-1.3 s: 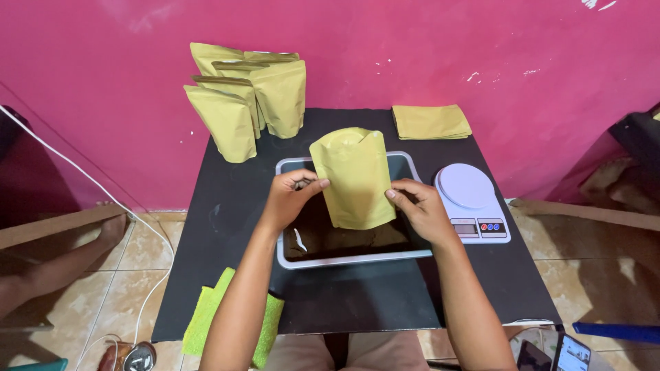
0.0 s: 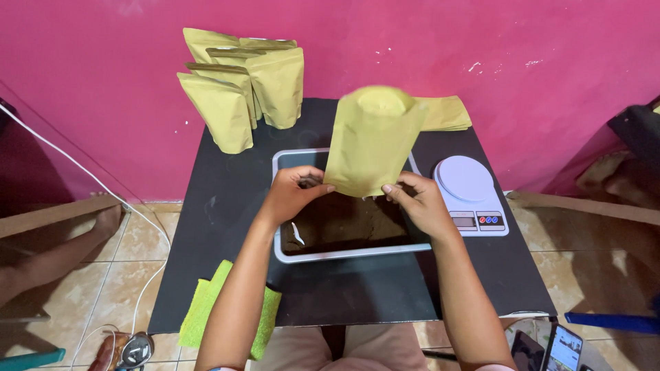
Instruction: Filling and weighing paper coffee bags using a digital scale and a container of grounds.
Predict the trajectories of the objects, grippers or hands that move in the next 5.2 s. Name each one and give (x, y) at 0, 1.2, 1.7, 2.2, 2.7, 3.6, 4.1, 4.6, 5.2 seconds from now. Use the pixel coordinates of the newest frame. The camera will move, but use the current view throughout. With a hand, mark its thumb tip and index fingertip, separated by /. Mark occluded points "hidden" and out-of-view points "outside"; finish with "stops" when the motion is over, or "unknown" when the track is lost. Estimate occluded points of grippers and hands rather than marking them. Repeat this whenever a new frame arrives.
yellow paper coffee bag: (371, 142) (369, 136) (356, 134) (377, 145) (373, 156) (349, 166) (354, 175) (360, 157) (367, 154)
right hand: (386, 188)/(383, 185) (388, 186)/(391, 177) (378, 197)/(376, 184) (386, 189)/(393, 174) (380, 194)/(379, 189) (386, 188)/(382, 186) (383, 191)/(382, 193) (385, 187)/(383, 188) (389, 188)/(387, 187)

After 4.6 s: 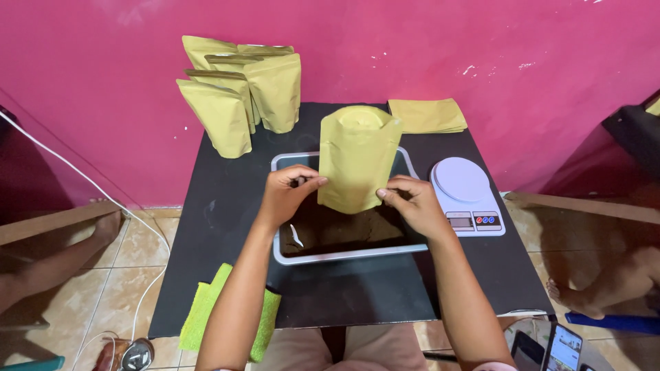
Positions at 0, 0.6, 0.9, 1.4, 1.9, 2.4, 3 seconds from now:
yellow paper coffee bag: (357, 160) (364, 157) (348, 152) (356, 146) (369, 151) (344, 195) (365, 184)
left hand: (328, 184)/(324, 182) (336, 197)/(331, 192) (335, 198)/(329, 193) (332, 191)/(329, 182) (325, 187)/(324, 179) (319, 182)/(318, 176) (329, 187)/(323, 186)
right hand: (382, 189)/(380, 190) (385, 190)/(383, 189) (385, 191)/(382, 190) (385, 188)/(382, 190) (384, 193)/(397, 165) (362, 175)/(363, 170) (371, 160)/(376, 166)

